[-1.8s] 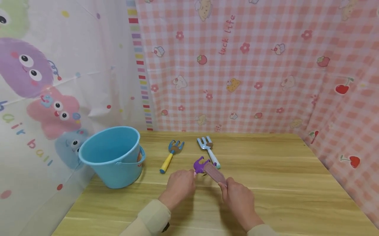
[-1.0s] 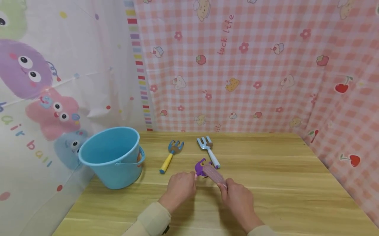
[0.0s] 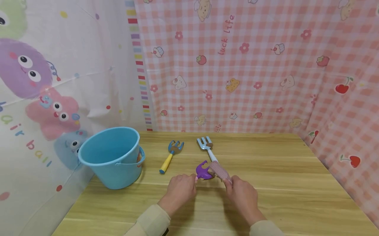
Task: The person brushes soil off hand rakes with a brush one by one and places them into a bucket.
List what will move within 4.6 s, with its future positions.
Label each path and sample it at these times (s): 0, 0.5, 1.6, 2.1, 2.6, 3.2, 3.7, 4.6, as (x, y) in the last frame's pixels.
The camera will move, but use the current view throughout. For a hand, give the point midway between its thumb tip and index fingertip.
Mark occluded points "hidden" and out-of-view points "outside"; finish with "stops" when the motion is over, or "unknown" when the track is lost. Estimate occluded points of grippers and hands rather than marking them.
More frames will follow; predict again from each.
pink brush: (223, 174) (221, 176) (228, 170) (228, 168) (228, 167) (227, 166) (220, 170) (220, 169)
right hand: (226, 181) (224, 182) (231, 177) (231, 176) (230, 175) (228, 173) (222, 176) (224, 175)

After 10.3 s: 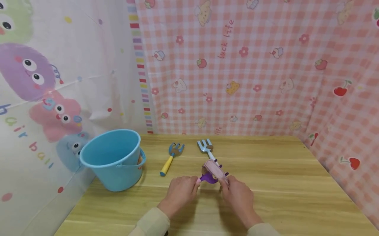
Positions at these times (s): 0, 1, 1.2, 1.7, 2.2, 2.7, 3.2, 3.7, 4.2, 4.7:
pink brush: (219, 174) (223, 174) (214, 179) (218, 178) (221, 173) (217, 178) (226, 176) (221, 179) (217, 175) (234, 171)
right hand: (221, 181) (224, 180) (219, 183) (221, 184) (223, 181) (220, 184) (228, 181) (225, 185) (222, 180) (235, 178)

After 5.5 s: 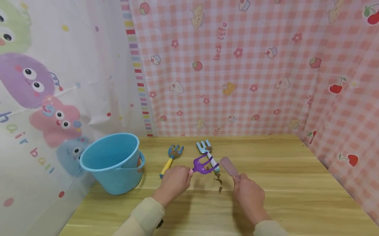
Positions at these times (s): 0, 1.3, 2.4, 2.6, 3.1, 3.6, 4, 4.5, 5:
purple rake with pink handle: (194, 170) (114, 142) (112, 157) (114, 157) (116, 160) hidden hidden hidden hidden
pink brush: (233, 171) (253, 171) (250, 174) stops
left hand: (188, 173) (114, 144) (111, 157) (111, 157) (112, 157) (113, 159) (114, 159) (114, 158) (120, 149)
right hand: (235, 177) (253, 176) (250, 180) (249, 181) stops

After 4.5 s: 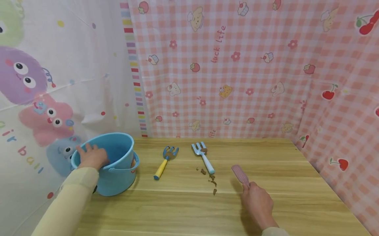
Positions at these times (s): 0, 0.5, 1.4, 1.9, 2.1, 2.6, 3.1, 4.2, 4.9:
blue rake with yellow handle: (165, 162) (165, 162) (165, 162) (165, 162) (165, 161) (165, 161) (166, 161) (161, 159) (173, 167)
left hand: (107, 159) (114, 149) (148, 140) (164, 157) (165, 161) (165, 163) (165, 163) (159, 163) (169, 171)

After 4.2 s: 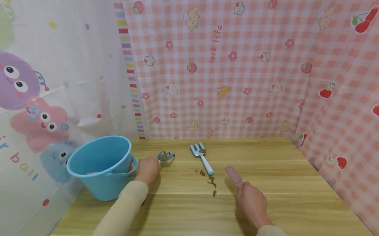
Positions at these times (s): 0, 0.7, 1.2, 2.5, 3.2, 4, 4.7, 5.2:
pink brush: (237, 180) (235, 178) (223, 176) (207, 186) (209, 183) (208, 180) (217, 178) (214, 179)
blue rake with yellow handle: (159, 161) (171, 169) (188, 183) (193, 195) (194, 192) (191, 189) stops
left hand: (157, 165) (168, 173) (182, 185) (186, 197) (185, 195) (184, 191) stops
right hand: (238, 184) (236, 184) (223, 182) (210, 190) (211, 186) (209, 183) (217, 182) (215, 184)

